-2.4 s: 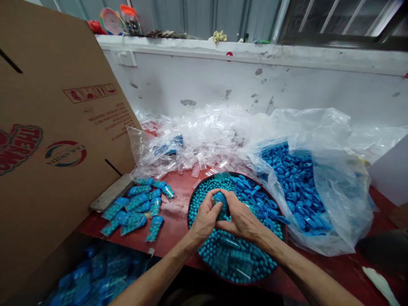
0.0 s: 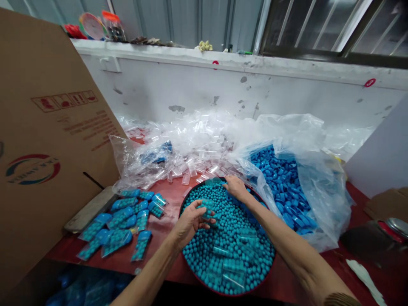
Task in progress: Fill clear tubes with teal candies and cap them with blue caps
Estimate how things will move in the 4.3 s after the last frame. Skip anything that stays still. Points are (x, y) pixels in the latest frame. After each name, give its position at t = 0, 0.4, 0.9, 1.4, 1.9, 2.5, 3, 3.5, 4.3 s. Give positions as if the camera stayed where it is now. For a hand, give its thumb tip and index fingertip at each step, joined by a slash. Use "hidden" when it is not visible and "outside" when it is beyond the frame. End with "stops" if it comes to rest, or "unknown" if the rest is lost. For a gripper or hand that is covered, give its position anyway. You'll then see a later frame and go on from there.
clear tube of teal candies: (206, 212) (208, 211) (214, 218) (213, 223) (216, 222) (216, 218) (218, 226) (219, 228) (162, 228)
blue cap: hidden (229, 192) (217, 206) (214, 211) (217, 212) (216, 207) (218, 215) (217, 214) (162, 215)
left hand: (208, 208)/(208, 205) (212, 206)/(210, 203) (220, 215)/(219, 204) (219, 214)/(218, 208) (220, 215)/(219, 209) (220, 210)/(219, 203) (221, 219)/(223, 211) (224, 220)/(221, 209) (166, 216)/(163, 208)
right hand: (225, 187)/(224, 184) (226, 192)/(222, 184) (224, 209)/(214, 205) (224, 216)/(215, 212) (230, 205)/(226, 199) (228, 208)/(228, 195) (220, 237)/(216, 209) (219, 245)/(218, 207) (225, 220)/(223, 205)

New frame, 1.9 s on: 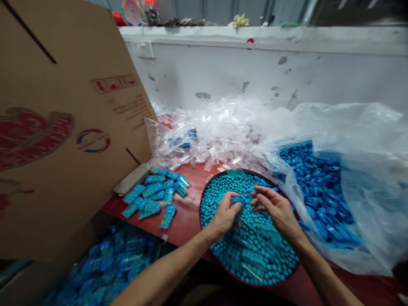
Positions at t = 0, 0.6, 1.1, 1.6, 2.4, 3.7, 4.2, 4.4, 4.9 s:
clear tube of teal candies: (237, 211) (237, 207) (239, 216) (240, 217) (185, 206) (173, 198) stops
clear tube of teal candies: hidden hidden hidden hidden hidden (237, 198) (228, 198) (231, 195) (238, 197)
blue cap: (238, 201) (237, 197) (238, 205) (238, 204) (185, 195) (179, 194) stops
left hand: (242, 205)/(241, 199) (243, 200)/(241, 193) (243, 209)/(245, 202) (247, 211)/(244, 199) (189, 196)/(186, 188) (236, 195)/(234, 194) (233, 193)/(232, 190) (237, 193)/(237, 189) (243, 198)/(242, 190)
right hand: (254, 197)/(250, 191) (252, 201)/(253, 187) (240, 226)/(238, 199) (239, 233)/(241, 197) (246, 211)/(244, 196) (245, 202)/(241, 199) (256, 188)/(254, 190) (246, 193)/(244, 191) (245, 192)/(243, 183)

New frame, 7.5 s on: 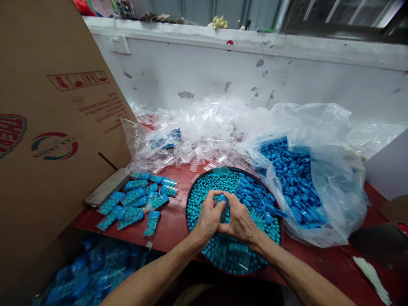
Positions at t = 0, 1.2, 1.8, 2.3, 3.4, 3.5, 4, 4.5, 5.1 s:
clear tube of teal candies: (222, 210) (174, 202) stops
blue cap: (221, 199) (172, 193) stops
left hand: (226, 200)/(224, 194) (225, 201)/(226, 199) (224, 205)/(221, 204) (218, 200)/(218, 201) (223, 207)/(220, 194) (223, 206)/(219, 191) (225, 209)/(222, 192) (220, 204)/(219, 194) (223, 207)/(224, 193)
right hand: (217, 219)/(220, 192) (225, 205)/(222, 194) (226, 214)/(228, 211) (238, 195)/(239, 192) (227, 201)/(222, 197) (227, 201)/(222, 198) (230, 203)/(225, 199) (230, 206)/(223, 196) (218, 231)/(220, 192)

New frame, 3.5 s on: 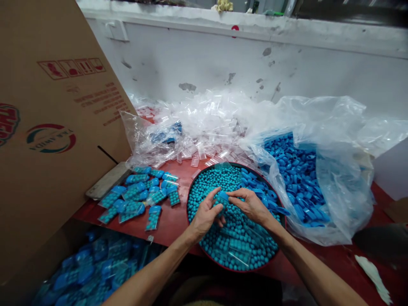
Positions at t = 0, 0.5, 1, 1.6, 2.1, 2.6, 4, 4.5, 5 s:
clear tube of teal candies: (220, 205) (221, 207) (217, 206) (221, 206) (221, 211) (160, 186) (157, 180) stops
clear tube of teal candies: hidden hidden hidden hidden hidden hidden (226, 199) (220, 203) (219, 204)
blue cap: (223, 196) (224, 198) (219, 196) (222, 195) (220, 199) (164, 177) (160, 173) stops
left hand: (225, 204)/(221, 188) (227, 207)/(224, 189) (222, 202)/(221, 192) (225, 204)/(226, 190) (226, 205)/(225, 198) (168, 180)/(164, 170) (229, 197)/(230, 195) (225, 200)/(224, 195) (223, 201)/(222, 197)
right hand: (229, 199)/(224, 196) (232, 201)/(227, 197) (232, 204)/(225, 193) (220, 229)/(222, 190) (220, 224)/(219, 198) (225, 199)/(220, 190) (235, 198)/(228, 189) (251, 191)/(247, 189) (247, 192)/(246, 190)

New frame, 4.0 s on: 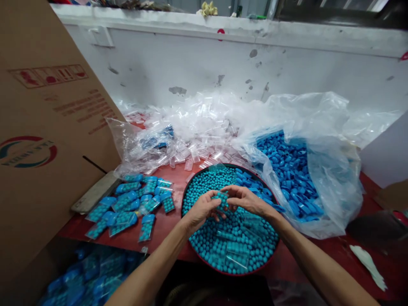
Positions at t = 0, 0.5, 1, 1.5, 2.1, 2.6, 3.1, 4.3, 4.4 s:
clear tube of teal candies: (221, 201) (214, 207) (213, 208) (220, 205) (222, 206) (222, 209) (225, 211) stops
blue cap: hidden hidden (239, 189) (226, 190) (225, 196) (223, 199) stops
left hand: (223, 199)/(224, 197) (220, 203)/(219, 197) (218, 204)/(217, 199) (226, 201)/(224, 194) (228, 205)/(225, 190) (228, 207)/(226, 191) (231, 213)/(228, 191) (230, 212)/(230, 190) (232, 211)/(232, 193)
right hand: (229, 200)/(222, 191) (246, 192)/(242, 189) (242, 192)/(241, 190) (232, 195)/(229, 191) (231, 199)/(227, 196) (232, 204)/(224, 199) (234, 204)/(227, 201) (224, 237)/(225, 191) (223, 232)/(226, 190)

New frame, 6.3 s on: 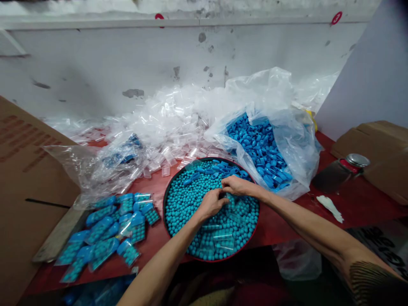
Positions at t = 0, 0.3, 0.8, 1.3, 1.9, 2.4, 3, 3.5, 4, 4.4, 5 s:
clear tube of teal candies: (227, 199) (226, 199) (209, 196) (189, 199) (186, 211) (189, 205) (188, 203) (193, 209) (196, 213) (201, 219) (201, 220)
blue cap: hidden hidden hidden hidden hidden (198, 179) (190, 193) (194, 200) (197, 203) (201, 210) (201, 209)
blue cap: hidden hidden hidden hidden hidden (204, 169) (206, 188) (210, 191) (214, 199) (218, 215) hidden
left hand: (227, 201)/(229, 196) (228, 205)/(229, 193) (214, 195)/(211, 192) (189, 193)/(188, 190) (192, 207)/(189, 203) (193, 198)/(192, 195) (189, 201)/(188, 186) (196, 209)/(195, 191) (200, 210)/(199, 196) (204, 218)/(205, 202) (209, 222)/(204, 198)
right hand: (224, 190)/(226, 193) (231, 195)/(223, 195) (231, 178)/(226, 176) (232, 185)/(227, 183) (189, 181)/(186, 182) (199, 176)/(201, 172) (199, 195)/(199, 194) (203, 200)/(203, 198) (208, 206)/(207, 203) (206, 209)/(206, 207) (206, 210)/(202, 208)

